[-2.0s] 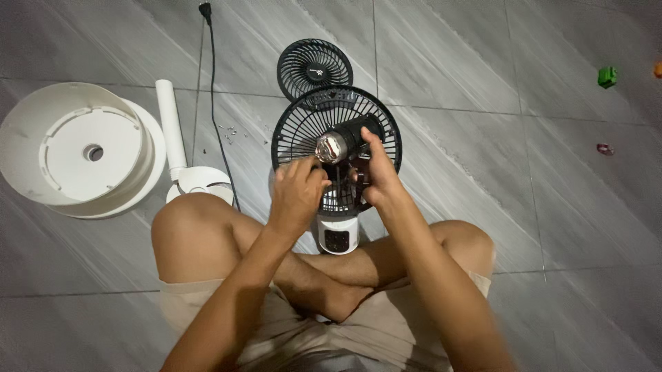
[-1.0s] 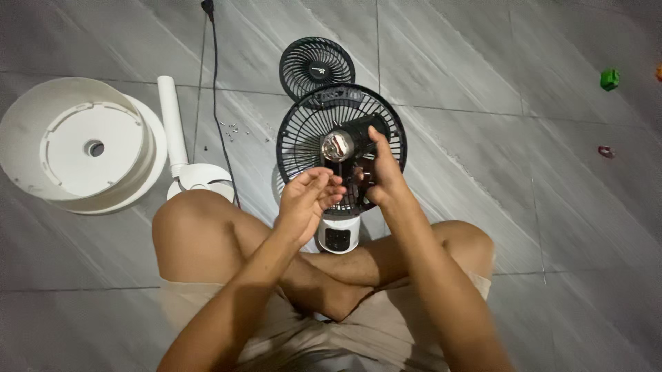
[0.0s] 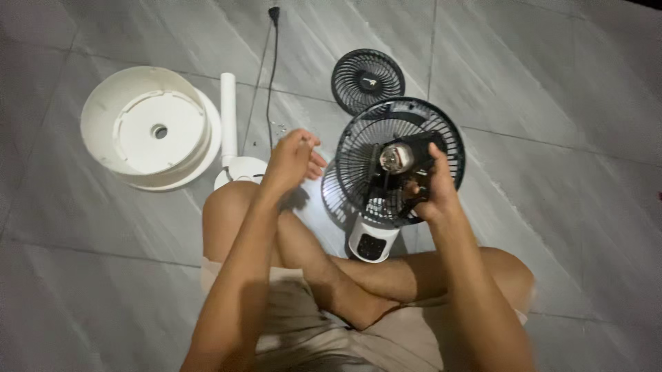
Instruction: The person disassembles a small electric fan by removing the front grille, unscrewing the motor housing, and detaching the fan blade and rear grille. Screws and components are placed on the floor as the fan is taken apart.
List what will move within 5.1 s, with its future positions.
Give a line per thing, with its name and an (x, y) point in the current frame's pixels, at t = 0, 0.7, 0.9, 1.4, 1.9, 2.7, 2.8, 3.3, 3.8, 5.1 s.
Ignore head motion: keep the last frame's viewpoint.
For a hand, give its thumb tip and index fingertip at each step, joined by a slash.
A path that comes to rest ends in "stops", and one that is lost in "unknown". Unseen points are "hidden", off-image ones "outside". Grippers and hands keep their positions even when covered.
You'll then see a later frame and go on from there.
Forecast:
fan body with black rear grille, motor and white control housing: (395, 174) (389, 172) (390, 173) (394, 171) (397, 168) (451, 157) (459, 150) (470, 143) (473, 146) (431, 152)
left hand: (311, 142)/(318, 144) (297, 153)/(296, 147) (299, 154)/(297, 148) (299, 114)/(288, 99) (360, 194)/(361, 189) (335, 191)/(340, 191) (365, 209)/(367, 211) (403, 238)/(405, 237) (398, 234)/(402, 234) (434, 191)/(435, 188)
right hand: (434, 143)/(413, 157) (434, 142)/(409, 160) (436, 142)/(411, 160) (439, 142)/(415, 163) (439, 141)/(417, 165) (507, 138)/(466, 154) (516, 132)/(475, 146) (527, 123)/(484, 135) (532, 130)/(489, 137) (469, 142)/(427, 150)

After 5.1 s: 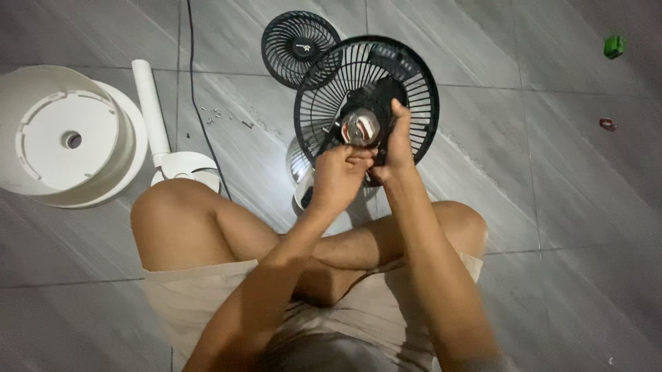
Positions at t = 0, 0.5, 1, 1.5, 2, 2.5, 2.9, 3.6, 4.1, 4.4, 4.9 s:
fan body with black rear grille, motor and white control housing: (362, 116) (353, 117) (357, 129) (358, 121) (350, 119) (347, 124) (344, 132) (326, 143) stops
left hand: (371, 156)/(372, 153) (352, 169)/(352, 167) (259, 150)/(266, 147) (232, 112)/(233, 107) (227, 117)/(231, 116) (242, 93)/(226, 84) (264, 111)/(264, 103) (310, 170)/(307, 163) (305, 170)/(303, 163) (303, 170)/(299, 161) (262, 131)/(273, 132)
right hand: (397, 99)/(358, 113) (383, 114)/(354, 122) (393, 115)/(361, 114) (388, 105)/(361, 106) (382, 105)/(356, 104) (378, 109)/(347, 109) (372, 115)/(340, 124) (345, 115)/(336, 131) (324, 134)/(325, 140) (325, 141)/(326, 143) (325, 141)/(327, 144)

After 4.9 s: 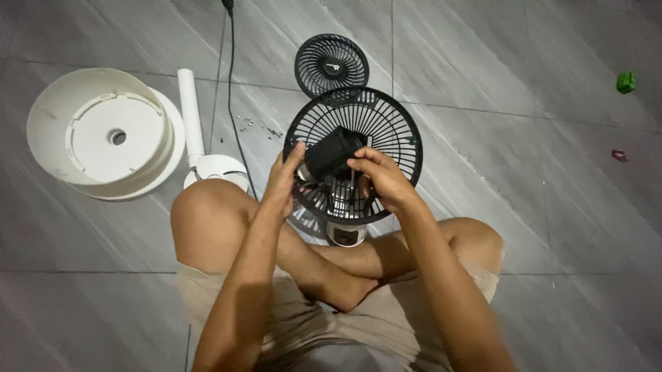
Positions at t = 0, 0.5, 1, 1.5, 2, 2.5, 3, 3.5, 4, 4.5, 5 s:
fan body with black rear grille, motor and white control housing: (352, 162) (342, 156) (338, 150) (328, 142) (318, 142) (328, 148) (328, 153) (332, 161) (341, 176) (344, 162) (339, 151)
left hand: (293, 147)/(301, 149) (283, 144)/(295, 160) (278, 145)/(295, 153) (269, 148)/(284, 151) (253, 148)/(269, 163) (268, 149)/(276, 147) (275, 152)/(279, 148) (283, 156)/(294, 163) (287, 155)/(294, 160) (321, 189)/(298, 143) (349, 172)/(321, 127)
right hand: (353, 161)/(354, 164) (356, 160)/(366, 146) (358, 224)/(366, 184) (355, 222)/(366, 170) (343, 231)/(349, 180) (341, 227)/(355, 176) (350, 224)/(361, 177) (359, 211)/(362, 178) (362, 178)/(362, 183) (356, 141)/(343, 155) (388, 121)/(381, 135)

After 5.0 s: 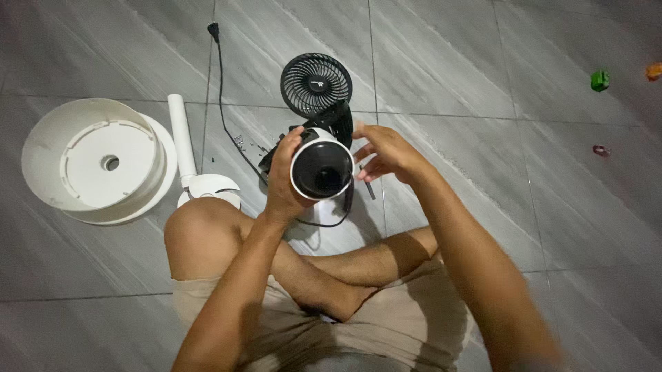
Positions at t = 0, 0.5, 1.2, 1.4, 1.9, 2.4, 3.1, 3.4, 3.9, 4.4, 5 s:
fan body with black rear grille, motor and white control housing: (319, 160) (310, 154) (300, 146) (299, 148) (300, 148) (301, 149) (304, 151) (302, 149) (302, 147) (303, 148) (297, 149)
black-handled screwdriver: hidden hidden (366, 186) (331, 192) (326, 182) (314, 179) (307, 174) (317, 167) (299, 162) (302, 163) (305, 163)
left hand: (331, 180)/(298, 138) (330, 177)/(284, 134) (326, 167)/(268, 126) (326, 170)/(266, 130) (327, 169)/(269, 130) (329, 170)/(270, 131) (328, 173)/(274, 132) (328, 172)/(270, 132) (326, 170)/(270, 131) (321, 167)/(274, 131) (322, 167)/(261, 135)
right hand: (366, 128)/(362, 141) (341, 203)/(352, 198) (378, 200)/(379, 180) (337, 204)/(341, 187) (335, 198)/(340, 182) (331, 197)/(324, 180) (322, 203)/(315, 196) (323, 185)/(351, 184) (329, 196)/(321, 187) (319, 197)/(314, 188) (336, 177)/(340, 184)

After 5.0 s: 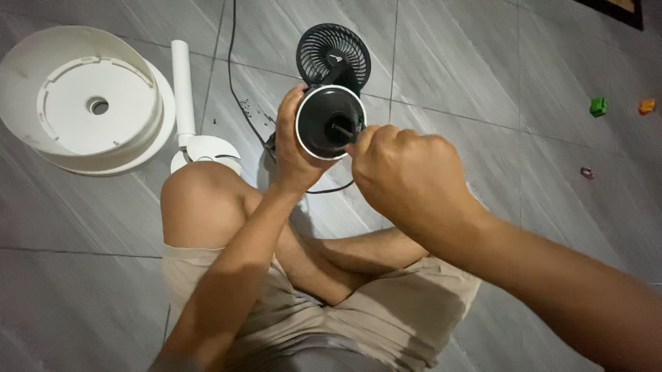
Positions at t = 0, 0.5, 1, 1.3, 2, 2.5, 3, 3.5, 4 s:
black-handled screwdriver: (350, 134) (351, 134) (344, 125) (343, 125) (356, 119) (377, 158) (348, 171) (347, 181) (347, 181)
right hand: (379, 154)/(385, 162) (383, 155)/(387, 154) (376, 144)/(377, 148) (380, 141)/(385, 153) (385, 143)/(386, 133) (371, 157)/(374, 147) (345, 176)/(350, 172) (381, 140)/(383, 133) (350, 138)/(355, 143)

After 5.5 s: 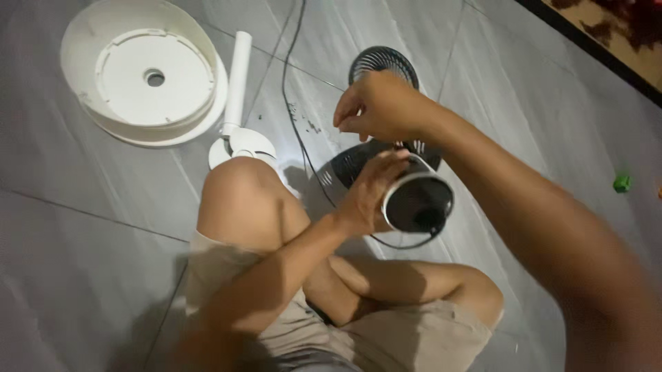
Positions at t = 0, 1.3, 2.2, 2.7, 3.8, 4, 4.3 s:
fan body with black rear grille, motor and white control housing: (403, 188) (403, 167) (419, 178) (419, 178) (420, 169) (419, 168) (423, 171)
black power cord with plug: (289, 110) (289, 110) (289, 110) (289, 110) (289, 110) (432, 214) (478, 211)
left hand: (414, 219)/(408, 167) (412, 214)/(394, 150) (420, 210)/(407, 148) (424, 207)/(409, 151) (426, 199)/(406, 132) (426, 199)/(404, 132) (426, 201)/(408, 138)
right hand: (348, 127)/(343, 123) (335, 92)/(330, 78) (400, 211)/(434, 163) (394, 205)/(440, 160) (416, 219)/(419, 213) (431, 219)/(427, 220) (502, 228)/(508, 212)

